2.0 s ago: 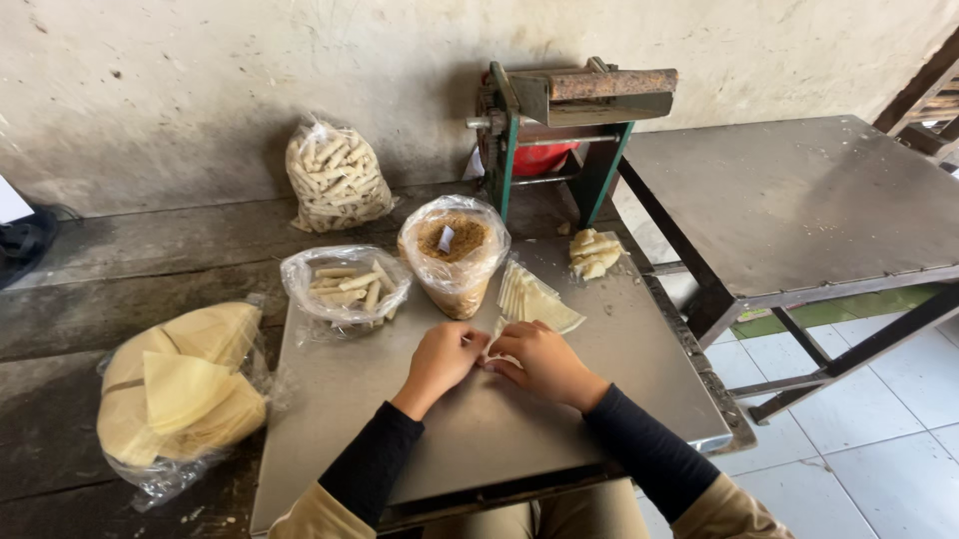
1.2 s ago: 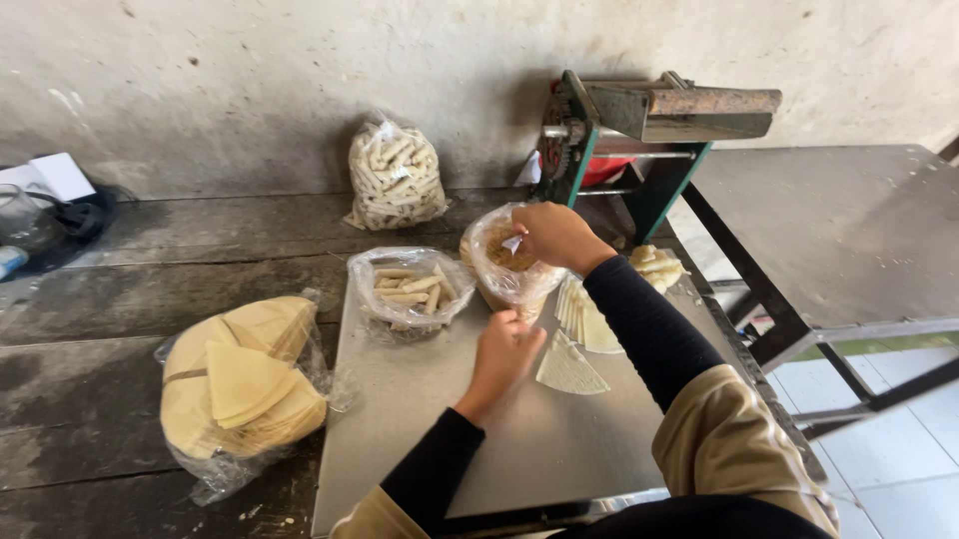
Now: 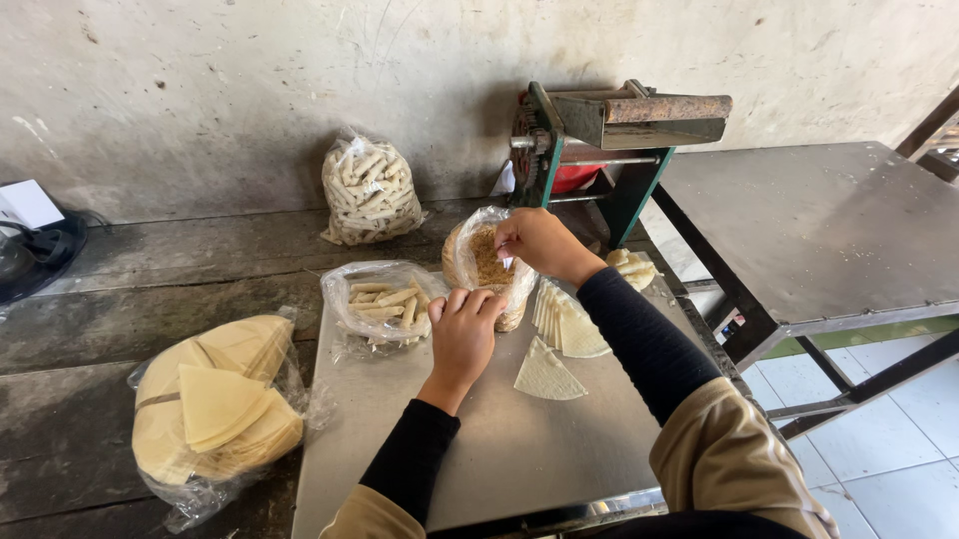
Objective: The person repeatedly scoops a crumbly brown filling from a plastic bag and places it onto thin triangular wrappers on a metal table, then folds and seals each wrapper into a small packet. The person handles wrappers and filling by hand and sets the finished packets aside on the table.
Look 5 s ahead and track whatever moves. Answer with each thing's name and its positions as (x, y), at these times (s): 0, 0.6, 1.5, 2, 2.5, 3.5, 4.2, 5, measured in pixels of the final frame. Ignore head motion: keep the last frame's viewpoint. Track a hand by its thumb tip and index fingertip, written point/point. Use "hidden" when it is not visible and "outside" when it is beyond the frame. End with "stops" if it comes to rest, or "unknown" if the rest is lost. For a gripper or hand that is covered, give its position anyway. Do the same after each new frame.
small white paper scoop: (505, 258) (499, 269) (503, 261) (486, 265) (527, 262) hidden (566, 367) (478, 248)
left hand: (496, 304)/(503, 303) (533, 338)/(517, 334) (531, 370)/(506, 361) (530, 364)/(522, 350) (527, 371)/(518, 352) (518, 385)/(515, 366) (518, 370)/(518, 367) (535, 380)/(524, 366)
right hand: (501, 252)/(501, 249) (499, 270)/(498, 263) (508, 242)/(510, 246) (492, 263)/(486, 255) (531, 263)/(529, 258) (547, 390)/(549, 389) (587, 364)/(572, 360) (571, 370)/(581, 360)

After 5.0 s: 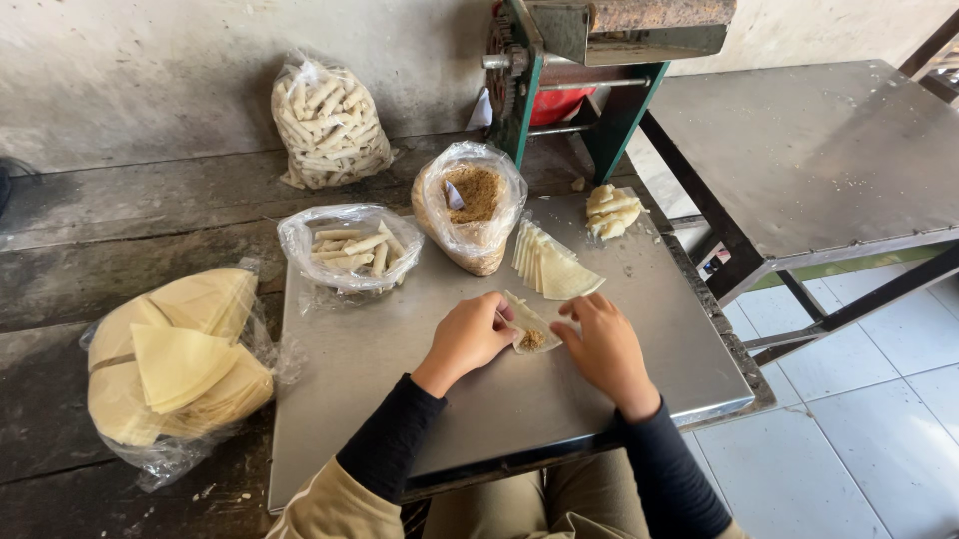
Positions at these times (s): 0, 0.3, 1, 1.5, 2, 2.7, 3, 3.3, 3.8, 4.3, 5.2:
thin triangular wrapper: (530, 331) (529, 330) (523, 322) (523, 319) (522, 317) (517, 318) (520, 321) (518, 314) (521, 314) (513, 318) (513, 308)
left hand: (517, 334)/(504, 320) (520, 336)/(505, 317) (513, 346)/(511, 333) (509, 340)/(507, 332) (526, 350)/(515, 332) (515, 333)/(501, 330) (517, 329)/(511, 324) (512, 328)/(507, 325) (520, 323)/(509, 319) (517, 325)/(503, 319) (510, 314)/(502, 309)
right hand: (553, 324)/(564, 313) (556, 337)/(562, 333) (540, 348)/(525, 338) (530, 356)/(522, 337) (528, 338)/(523, 334) (526, 333)/(533, 322) (533, 331)/(530, 327) (533, 332)/(532, 328) (534, 325)/(534, 318) (523, 317)/(528, 308) (523, 307)/(522, 301)

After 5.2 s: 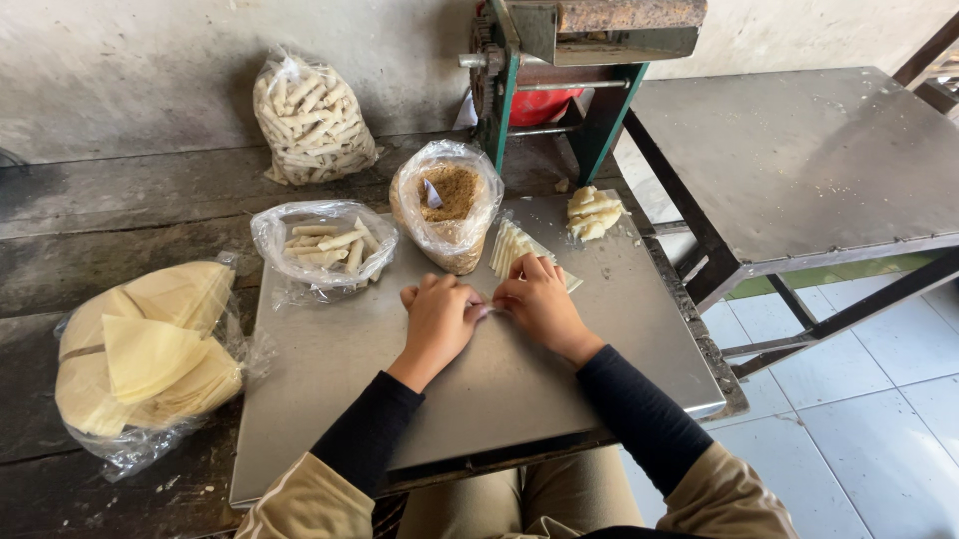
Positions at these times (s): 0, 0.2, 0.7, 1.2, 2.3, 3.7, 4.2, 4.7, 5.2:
small white paper scoop: (432, 195) (432, 195) (432, 195) (432, 195) (432, 195) (441, 186) (440, 206) (440, 208) (491, 237)
thin triangular wrapper: (489, 307) (485, 298) (480, 283) (486, 279) hidden hidden hidden hidden hidden
thin triangular wrapper: (551, 266) (551, 266) (551, 266) (538, 273) (567, 233) (504, 304) (506, 308) (500, 312) (500, 315)
left hand: (485, 313)/(477, 308) (476, 296)/(473, 289) (468, 299)/(477, 282) (486, 282)/(471, 285) (509, 291)/(517, 278) (486, 300)/(474, 298) (485, 300)/(479, 292) (479, 305)/(472, 295) (472, 322)/(471, 307)
right hand: (498, 307)/(496, 301) (496, 294)/(486, 292) (512, 291)/(482, 265) (539, 272)/(531, 259) (581, 222)/(582, 217) (439, 177)/(430, 175) (448, 200)/(439, 196) (446, 201)/(438, 196) (498, 237)/(494, 234)

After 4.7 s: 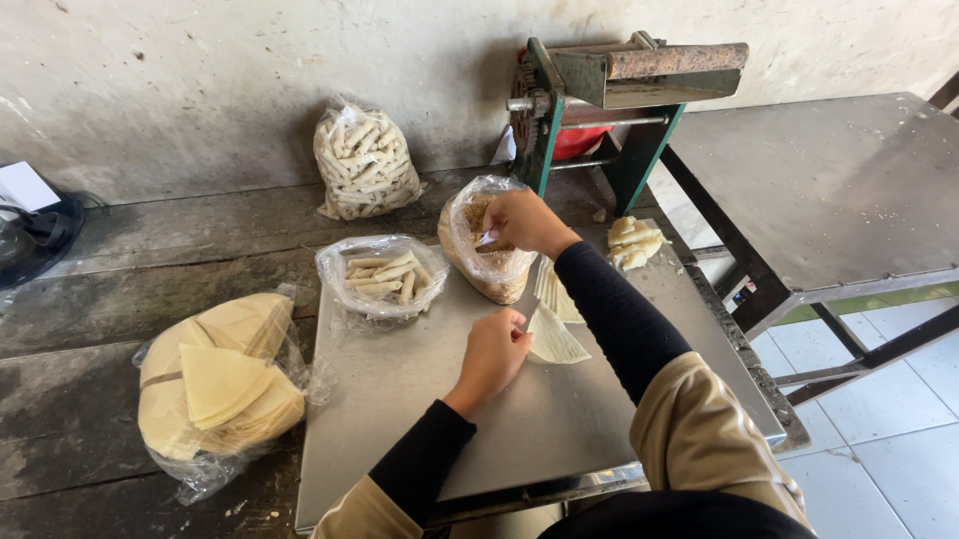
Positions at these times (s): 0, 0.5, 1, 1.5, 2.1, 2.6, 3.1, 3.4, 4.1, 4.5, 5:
small white paper scoop: (487, 240) (540, 267) (553, 344) (534, 294) (512, 232) (497, 239) stops
left hand: (530, 333)/(522, 323) (523, 350)/(521, 335) (528, 359)/(523, 338) (527, 358)/(525, 336) (524, 358)/(525, 332) (525, 355)/(541, 337) (531, 347)/(540, 327) (548, 352)/(546, 344) (552, 359)/(551, 353) (555, 371)/(550, 354) (549, 354)/(543, 358)
right hand: (494, 233)/(487, 228) (550, 268)/(546, 264) (565, 344)/(559, 339) (580, 364)/(565, 355) (522, 229)/(529, 205) (577, 330)/(577, 312) (598, 364)/(596, 355) (595, 360)/(595, 355) (574, 353)/(578, 332) (570, 359)/(575, 336) (559, 365)/(556, 353)

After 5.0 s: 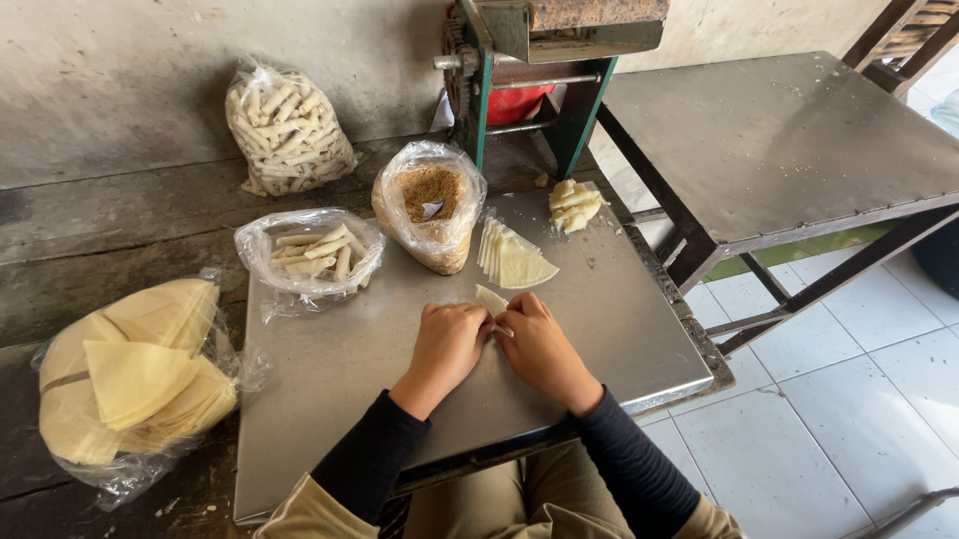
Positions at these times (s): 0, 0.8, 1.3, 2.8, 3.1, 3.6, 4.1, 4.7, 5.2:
thin triangular wrapper: (493, 310) (490, 310) (496, 313) (489, 314) (490, 315) (483, 292) (479, 281) (335, 242) hidden
left hand: (490, 324)/(484, 329) (492, 335)/(482, 326) (494, 319)/(482, 317) (487, 311)/(479, 310) (487, 317)/(481, 317) (479, 285)/(472, 285) (478, 283)/(470, 283) (341, 246)/(326, 227) (496, 278)/(498, 275)
right hand: (500, 334)/(497, 323) (504, 319)/(504, 313) (504, 316)/(511, 307) (496, 308)/(499, 301) (501, 314)/(499, 308) (484, 277)/(493, 271) (506, 283)/(515, 267) (512, 291)/(511, 282) (506, 292)/(511, 277)

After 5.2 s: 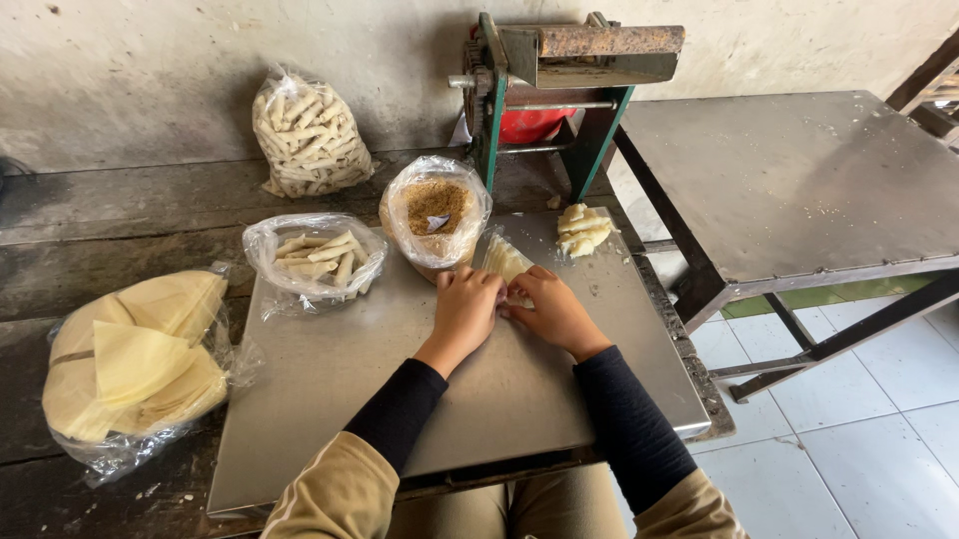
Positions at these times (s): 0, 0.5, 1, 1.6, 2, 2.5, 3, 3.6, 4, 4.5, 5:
small white paper scoop: (436, 223) (436, 223) (436, 223) (451, 223) (430, 221) (425, 217) (421, 219) (471, 217) (494, 321) hidden hidden
thin triangular wrapper: (517, 271) (522, 243) (475, 326) (460, 323) (464, 325) (464, 325) (466, 324) (474, 325) (477, 325) (461, 324) (467, 328)
left hand: (497, 295)/(500, 293) (490, 290)/(495, 281) (471, 319)/(465, 312) (464, 319)/(456, 314) (464, 319)/(456, 312) (465, 311)/(457, 319) (464, 312)/(459, 313) (461, 321)/(460, 314) (462, 330)/(461, 314) (462, 333)/(460, 317) (457, 332)/(470, 321)
right hand: (505, 311)/(512, 296) (539, 256)/(538, 248) (467, 214)/(467, 212) (440, 230)/(449, 209) (435, 223)/(441, 213) (434, 207)/(434, 204) (426, 219)/(423, 212) (478, 219)/(478, 211) (506, 323)/(503, 317) (491, 337)/(491, 337) (516, 310)/(506, 310)

